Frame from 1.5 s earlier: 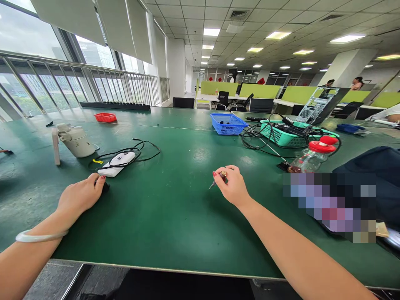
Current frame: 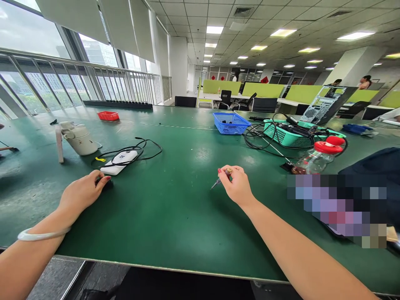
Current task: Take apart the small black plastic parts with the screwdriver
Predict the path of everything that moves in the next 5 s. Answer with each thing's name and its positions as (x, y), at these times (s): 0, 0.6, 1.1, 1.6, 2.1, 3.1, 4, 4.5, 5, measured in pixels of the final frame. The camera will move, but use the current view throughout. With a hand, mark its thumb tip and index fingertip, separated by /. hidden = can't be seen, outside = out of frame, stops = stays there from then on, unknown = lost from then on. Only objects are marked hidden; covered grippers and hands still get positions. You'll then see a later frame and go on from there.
small screwdriver: (221, 179) (220, 178) (220, 179) (222, 178) (220, 178) (221, 178) (221, 177) (213, 183) (208, 190)
black plastic block: (104, 182) (105, 182) (106, 185) (106, 185) (105, 182) (113, 181) (194, 180) stops
left hand: (107, 175)/(101, 181) (100, 174)/(102, 176) (99, 173)/(99, 176) (85, 188)/(89, 180) (106, 182)/(110, 168) (116, 181)/(117, 169) (197, 185)/(201, 173) (200, 187)/(198, 178) (195, 186)/(204, 176)
right hand: (218, 169)/(220, 181) (218, 169)/(221, 181) (218, 170)/(220, 180) (218, 169)/(221, 181) (218, 170)/(221, 181) (217, 170)/(220, 181) (218, 172)/(219, 181) (211, 181)/(211, 187) (207, 190)/(205, 193)

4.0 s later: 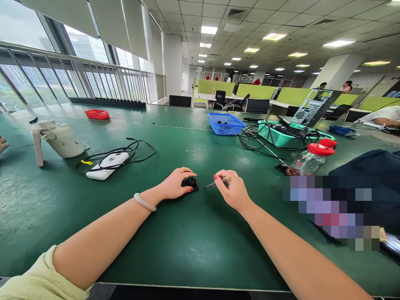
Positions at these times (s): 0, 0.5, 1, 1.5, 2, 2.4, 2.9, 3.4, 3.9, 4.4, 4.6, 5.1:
small screwdriver: (218, 182) (210, 188) (205, 196) (192, 214) (192, 214) (194, 210) (189, 211) (198, 204) (203, 203) (213, 185) (222, 176) (216, 186)
right hand: (215, 176)/(217, 185) (208, 187)/(208, 192) (204, 196)/(202, 200) (187, 221)/(193, 217) (186, 218)/(192, 216) (192, 211)/(192, 212) (182, 213)/(186, 214) (189, 201)/(195, 205) (194, 201)/(199, 206) (208, 180)/(209, 190) (221, 166)/(220, 180) (207, 178)/(213, 191)

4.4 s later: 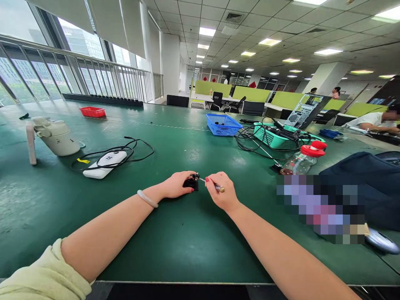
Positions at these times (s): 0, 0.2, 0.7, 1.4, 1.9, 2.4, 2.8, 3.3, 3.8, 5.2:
small screwdriver: (212, 183) (221, 175) (215, 185) (213, 179) (213, 178) (210, 180) (210, 180) (211, 182) (210, 179) (227, 172)
small black plastic insert: hidden (200, 178) (204, 179) (208, 173) (208, 173) (208, 173) (208, 173) (208, 173) (208, 173) hidden
left hand: (192, 190)/(197, 175) (192, 190)/(199, 174) (193, 189)/(200, 176) (194, 190)/(198, 179) (195, 190)/(199, 181) (195, 191)/(199, 182) (194, 192)/(200, 179) (194, 190)/(200, 178) (195, 187)/(200, 177) (194, 193)/(193, 190)
right hand: (207, 178)/(208, 189) (220, 165)/(218, 179) (207, 176)/(212, 189) (209, 177)/(208, 181) (208, 176)/(207, 182) (205, 178)/(206, 185) (205, 178)/(207, 182) (206, 180)/(207, 184) (206, 177)/(208, 181) (227, 163)/(227, 171)

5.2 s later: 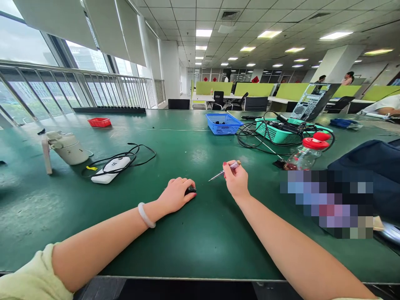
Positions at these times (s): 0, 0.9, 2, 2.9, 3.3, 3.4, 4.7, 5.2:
small screwdriver: (224, 171) (221, 172) (218, 175) stops
black plastic block: (190, 190) (100, 186) (95, 193) stops
left hand: (194, 194)/(193, 191) (106, 183)/(104, 181) (89, 186)/(91, 180) (92, 192)/(96, 183) (89, 191)/(98, 182) (89, 190)/(98, 181) (96, 184)/(90, 192) (99, 183)/(93, 186)
right hand: (224, 163)/(225, 170) (218, 165)/(219, 173) (215, 168)/(217, 176) stops

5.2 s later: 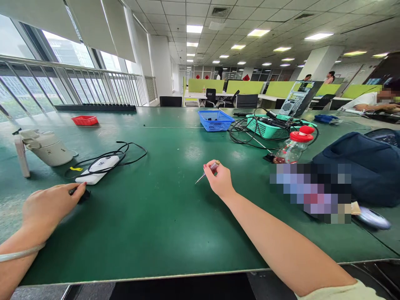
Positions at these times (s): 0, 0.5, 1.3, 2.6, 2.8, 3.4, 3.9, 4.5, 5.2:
flat black plastic frame: hidden hidden hidden (63, 207) (58, 204) (66, 201) (53, 215) hidden hidden
left hand: (85, 185)/(79, 188) (85, 185)/(80, 184) (74, 189)/(85, 183) (69, 191)/(72, 182) (74, 203)/(76, 189) (67, 197)/(70, 190) (59, 219)/(67, 195) (89, 195)/(88, 184) (86, 199)/(87, 190)

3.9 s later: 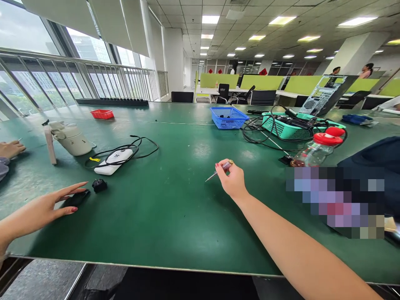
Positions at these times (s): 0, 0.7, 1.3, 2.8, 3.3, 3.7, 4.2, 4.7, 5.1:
small screwdriver: (219, 170) (219, 171) (220, 170) (214, 173) (206, 185) (202, 193) (201, 198) (198, 201) (201, 199)
black plastic block: (99, 185) (98, 182) (98, 185) (193, 177) stops
left hand: (81, 203)/(87, 182) (106, 184)/(105, 174) (103, 187)/(104, 179) (194, 181)/(198, 169) (195, 183)/(200, 175) stops
right hand: (217, 164)/(219, 172) (217, 164)/(219, 172) (217, 164)/(218, 173) (211, 172)/(210, 176) (201, 183)/(201, 187) (195, 192)/(199, 196) (191, 196)/(200, 200) (186, 204)/(200, 205) (189, 198)/(201, 201)

